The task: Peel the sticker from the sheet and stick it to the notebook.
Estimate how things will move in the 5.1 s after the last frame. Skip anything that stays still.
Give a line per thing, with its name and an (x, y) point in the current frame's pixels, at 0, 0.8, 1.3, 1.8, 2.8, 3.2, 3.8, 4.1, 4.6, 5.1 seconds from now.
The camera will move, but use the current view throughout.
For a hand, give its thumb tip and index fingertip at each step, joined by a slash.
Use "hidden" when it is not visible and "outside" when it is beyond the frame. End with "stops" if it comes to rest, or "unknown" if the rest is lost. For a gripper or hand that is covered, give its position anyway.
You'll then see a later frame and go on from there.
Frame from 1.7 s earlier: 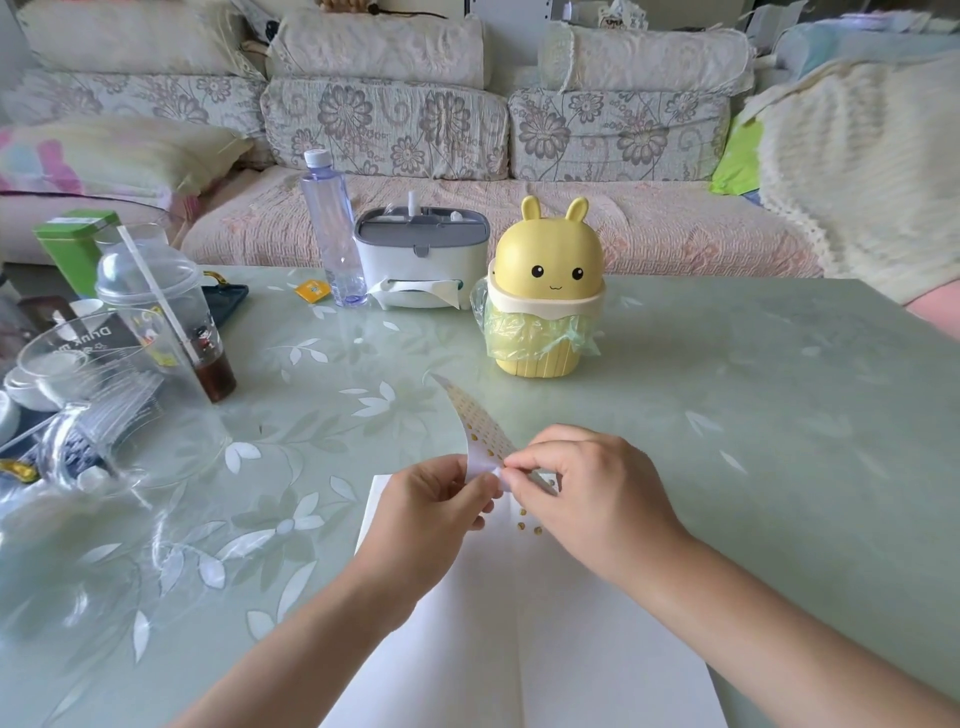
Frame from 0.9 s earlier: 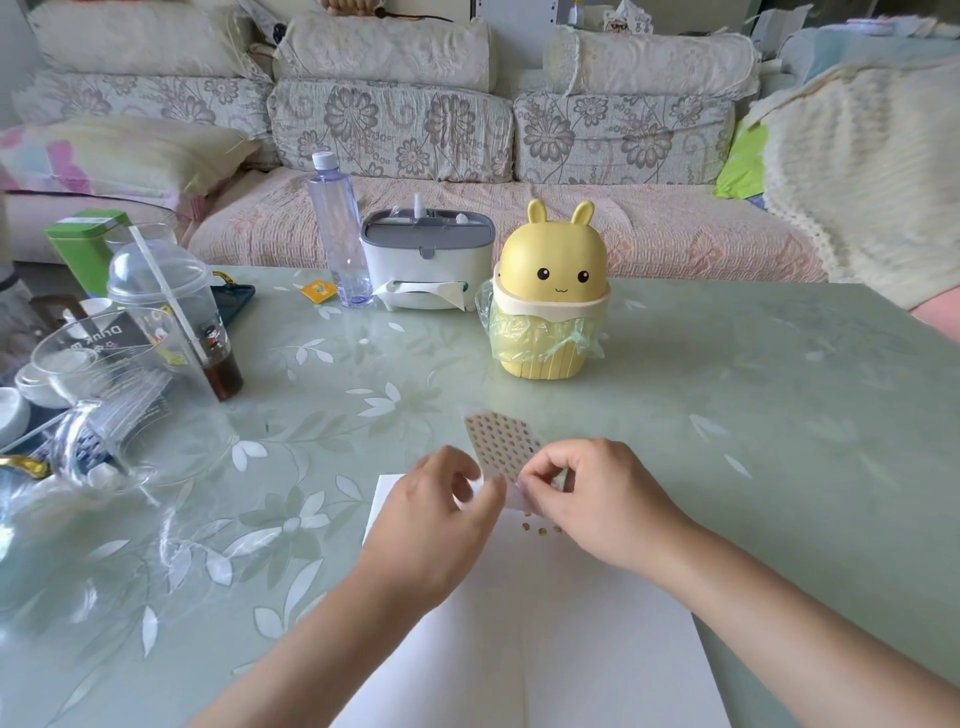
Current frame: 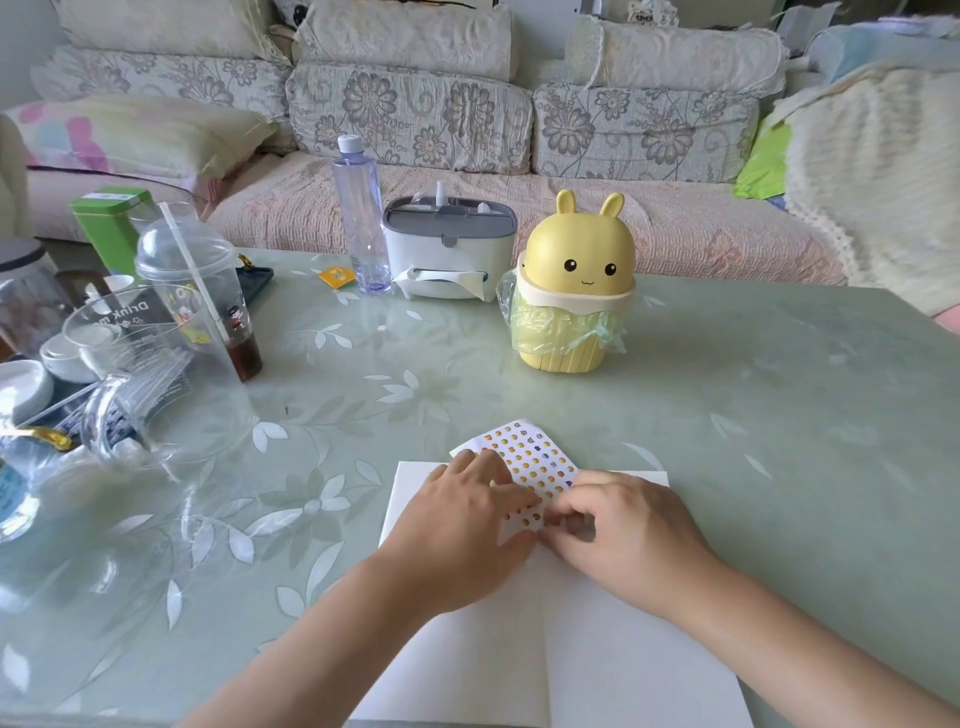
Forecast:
white emoji sticker sheet: (516, 468) (524, 473) (525, 472) (535, 475) (543, 462) (561, 474) (545, 455) (525, 454) (492, 436) (497, 436)
left hand: (537, 526)/(545, 494) (545, 529)/(546, 489) (548, 531)/(548, 493) (524, 507)/(542, 476) (560, 508)/(575, 477) (580, 538)/(577, 493) (530, 480)/(512, 544) (515, 487)/(527, 508) (507, 468)/(518, 480) (517, 465)/(533, 477)
right hand: (538, 524)/(549, 525) (572, 527)/(576, 541) (572, 526)/(573, 535) (652, 500)/(654, 504) (680, 558)/(643, 526) (672, 539)/(656, 532) (583, 488)/(588, 494) (540, 495)/(551, 495) (520, 461)/(516, 464) (529, 454)/(525, 463)

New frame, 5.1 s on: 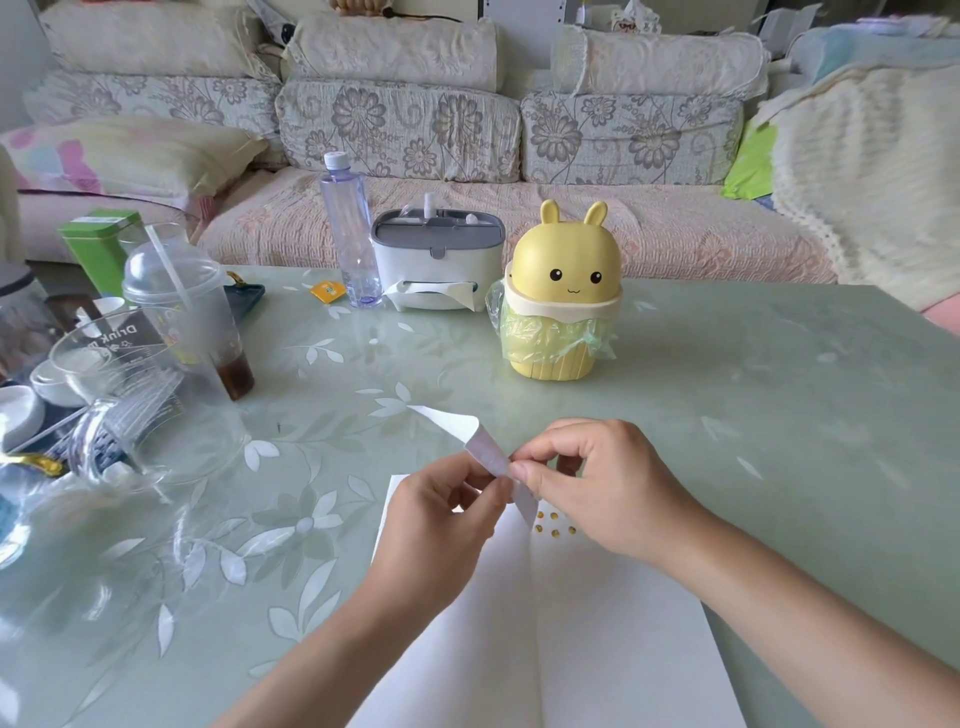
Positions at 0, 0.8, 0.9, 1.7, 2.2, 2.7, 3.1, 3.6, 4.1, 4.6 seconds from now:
white emoji sticker sheet: (485, 449) (499, 449) (504, 453) (487, 441) (485, 444) (492, 440) (507, 480) (463, 475) stops
left hand: (505, 478)/(521, 489) (514, 479)/(530, 490) (513, 482)/(528, 494) (506, 461)/(522, 490) (510, 464)/(530, 484) (509, 456)/(522, 485) (474, 463)/(413, 529) (477, 511)/(460, 499) (456, 504)/(453, 485) (458, 504)/(453, 483)
right hand: (517, 466)/(514, 476) (531, 458)/(530, 475) (536, 458)/(535, 477) (523, 459)/(534, 475) (527, 459)/(521, 476) (524, 447)/(523, 459) (507, 490)/(516, 498) (557, 517)/(562, 530) (562, 527)/(573, 554) (556, 578)/(529, 538)

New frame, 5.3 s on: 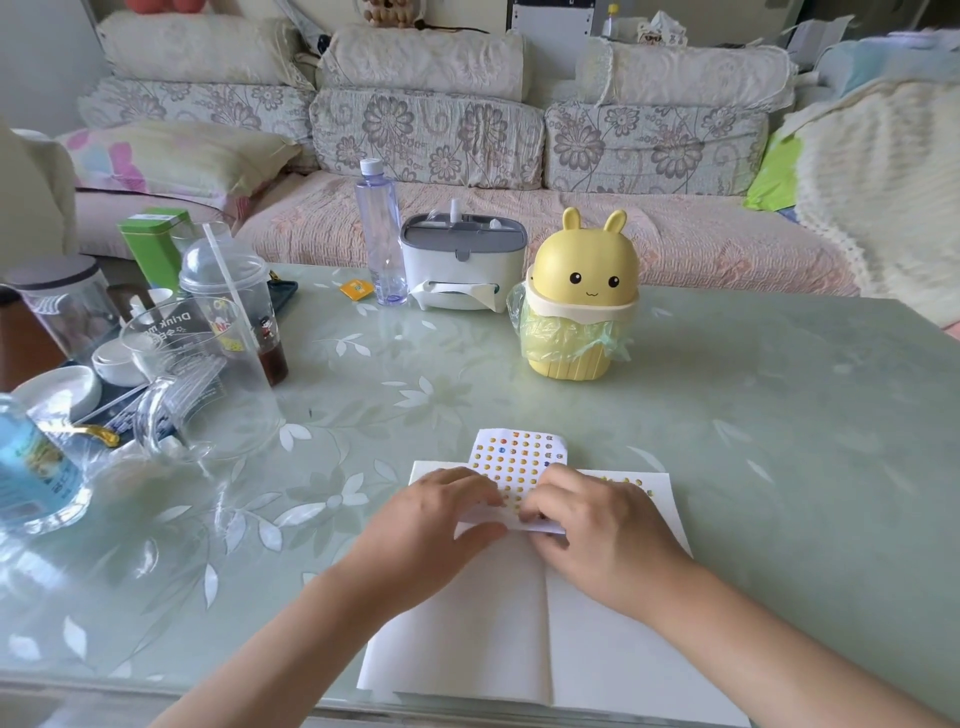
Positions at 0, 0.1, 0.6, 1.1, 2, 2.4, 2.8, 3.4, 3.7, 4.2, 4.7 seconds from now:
white emoji sticker sheet: (514, 473) (514, 468) (495, 438) (495, 440) (505, 428) (509, 435) (509, 440) (492, 441) (497, 441) (510, 456) (513, 480)
left hand: (505, 524)/(502, 505) (501, 501)/(480, 508) (501, 481)/(513, 494) (509, 461)/(522, 482) (528, 452)/(546, 462) (527, 461)/(543, 479) (523, 457)/(536, 471) (517, 462)/(529, 487) (518, 456)/(527, 482) (502, 459)/(498, 519) (499, 502)/(516, 479)
right hand: (538, 526)/(535, 524) (550, 503)/(548, 513) (516, 496)/(513, 468) (523, 461)/(522, 466) (535, 449)/(536, 461) (546, 447)/(544, 464) (548, 442)/(536, 457) (530, 459)/(538, 477) (535, 451)/(532, 470) (529, 475)/(535, 486) (548, 493)/(551, 507)

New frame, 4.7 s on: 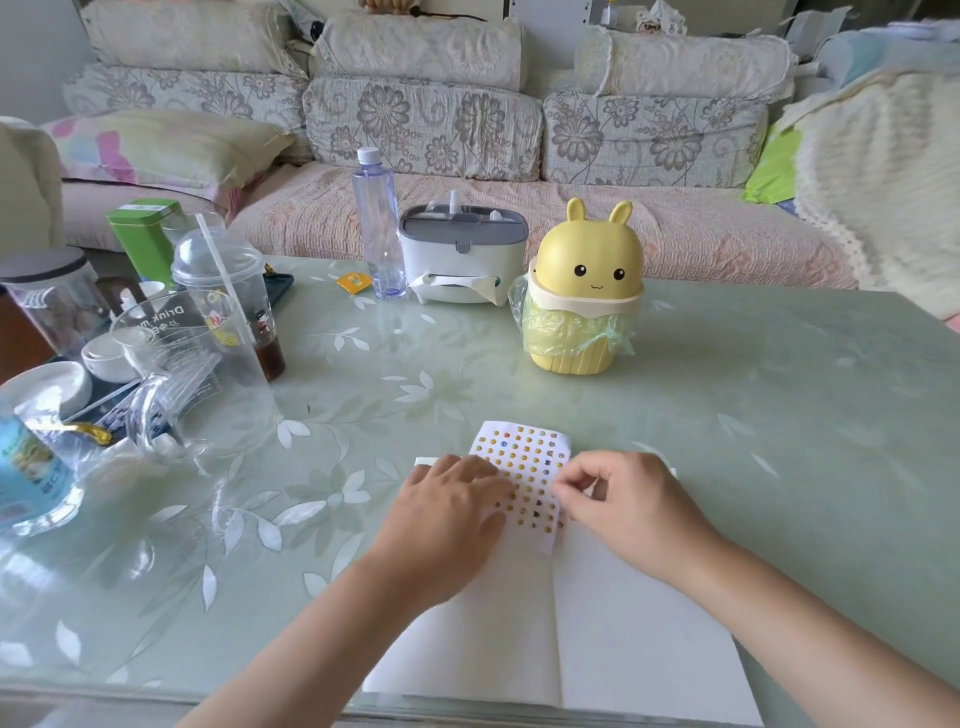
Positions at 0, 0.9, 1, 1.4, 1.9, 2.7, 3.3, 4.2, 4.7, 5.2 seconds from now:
white emoji sticker sheet: (519, 477) (508, 471) (510, 471) (510, 472) (512, 482) (490, 462) (476, 445) (479, 441) (480, 431) (479, 431)
left hand: (505, 500)/(521, 476) (502, 494)/(517, 472) (503, 496)/(518, 471) (515, 516)/(521, 471) (498, 519)/(498, 485) (496, 491)/(496, 503) (503, 471)/(511, 496) (518, 467)/(532, 492) (519, 465)/(530, 484) (515, 462)/(529, 482)
right hand: (555, 490)/(559, 505) (585, 543)/(588, 555) (590, 552)/(572, 542) (599, 554)/(597, 559) (518, 582)/(522, 528) (512, 512)/(515, 497) (512, 470)/(516, 484) (526, 469)/(538, 486) (525, 467)/(535, 491) (525, 457)/(536, 488)

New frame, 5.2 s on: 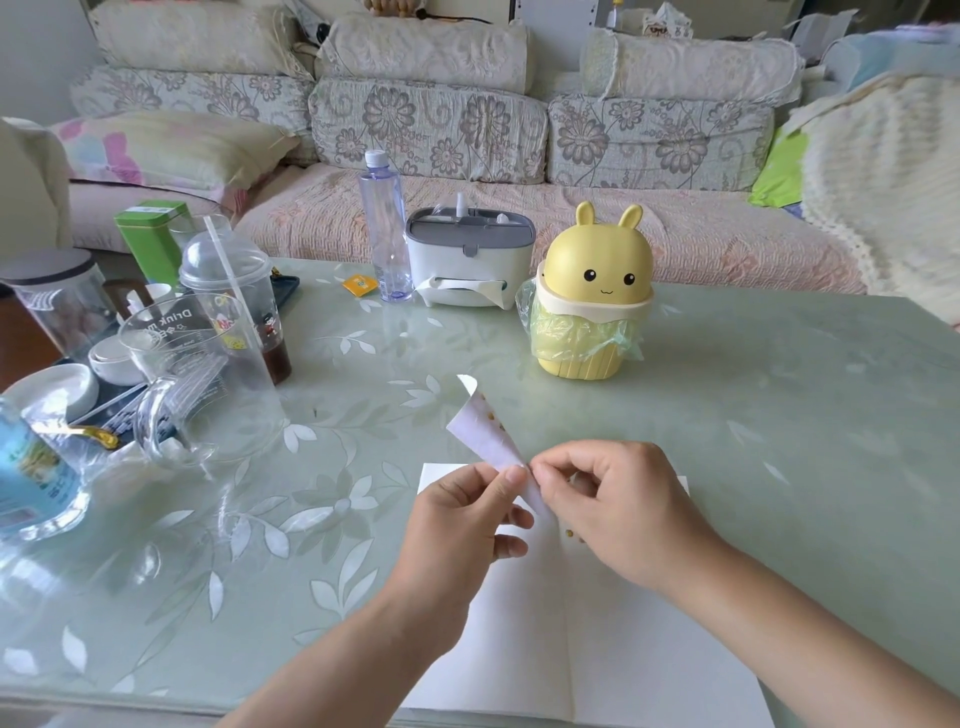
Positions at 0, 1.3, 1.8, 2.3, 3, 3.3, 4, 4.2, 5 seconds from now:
white emoji sticker sheet: (489, 438) (512, 450) (517, 468) (522, 467) (567, 491) (555, 478) (540, 455) stops
left hand: (526, 470)/(540, 491) (503, 476)/(513, 475) (506, 496)/(499, 479) (517, 502)/(519, 473) (563, 549)/(541, 520) (540, 517)/(526, 540) (543, 498)/(556, 513) (549, 495)/(564, 515) (556, 494)/(570, 518)
right hand: (536, 466)/(547, 497) (549, 464)/(547, 483) (611, 521)/(621, 540) (615, 561)/(617, 564) (574, 543)/(569, 529) (581, 489)/(593, 514) (562, 504)/(554, 503) (559, 494)/(562, 510) (579, 490)/(577, 515)

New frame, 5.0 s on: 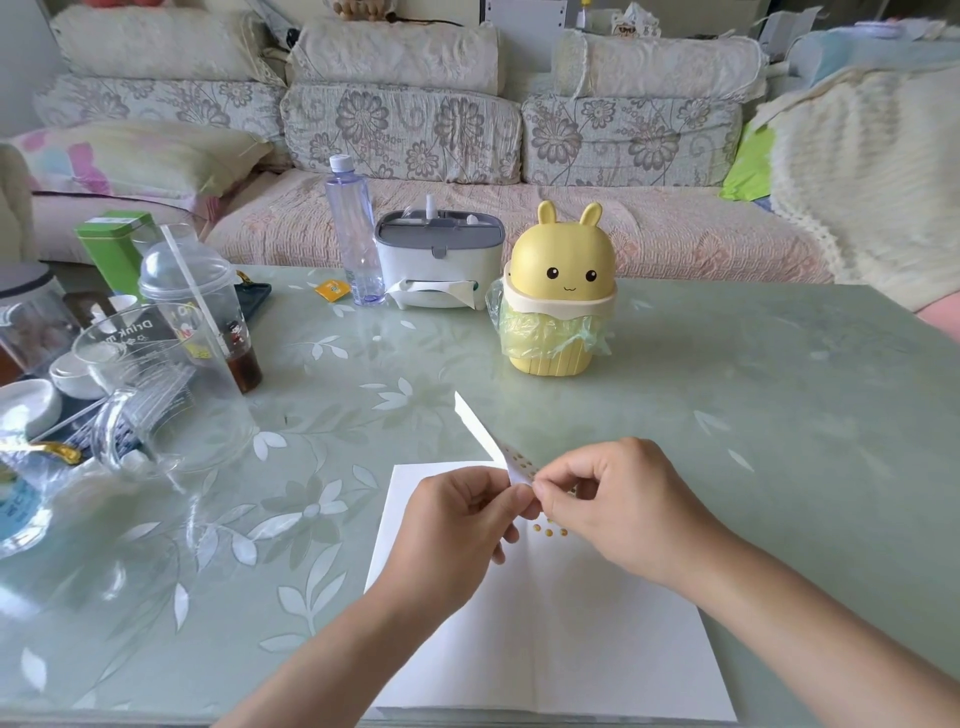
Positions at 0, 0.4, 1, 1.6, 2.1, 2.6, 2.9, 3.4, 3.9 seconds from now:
white emoji sticker sheet: (499, 452) (507, 450) (509, 452) (520, 476) (520, 481) (517, 483) (510, 487) (509, 492) (497, 501)
left hand: (517, 489)/(531, 512) (516, 484)/(529, 508) (514, 485)/(518, 514) (501, 521)/(520, 506) (509, 526)/(524, 506) (507, 526)/(525, 500) (514, 521)/(521, 493) (516, 520)/(523, 492) (520, 524)/(518, 501)
right hand: (537, 484)/(535, 509) (543, 471)/(541, 497) (540, 474)/(539, 494) (516, 542)/(533, 552) (520, 536)/(545, 567) (522, 549)/(530, 562) (534, 548)/(546, 564) (535, 555)/(540, 567) (540, 551)/(545, 555)

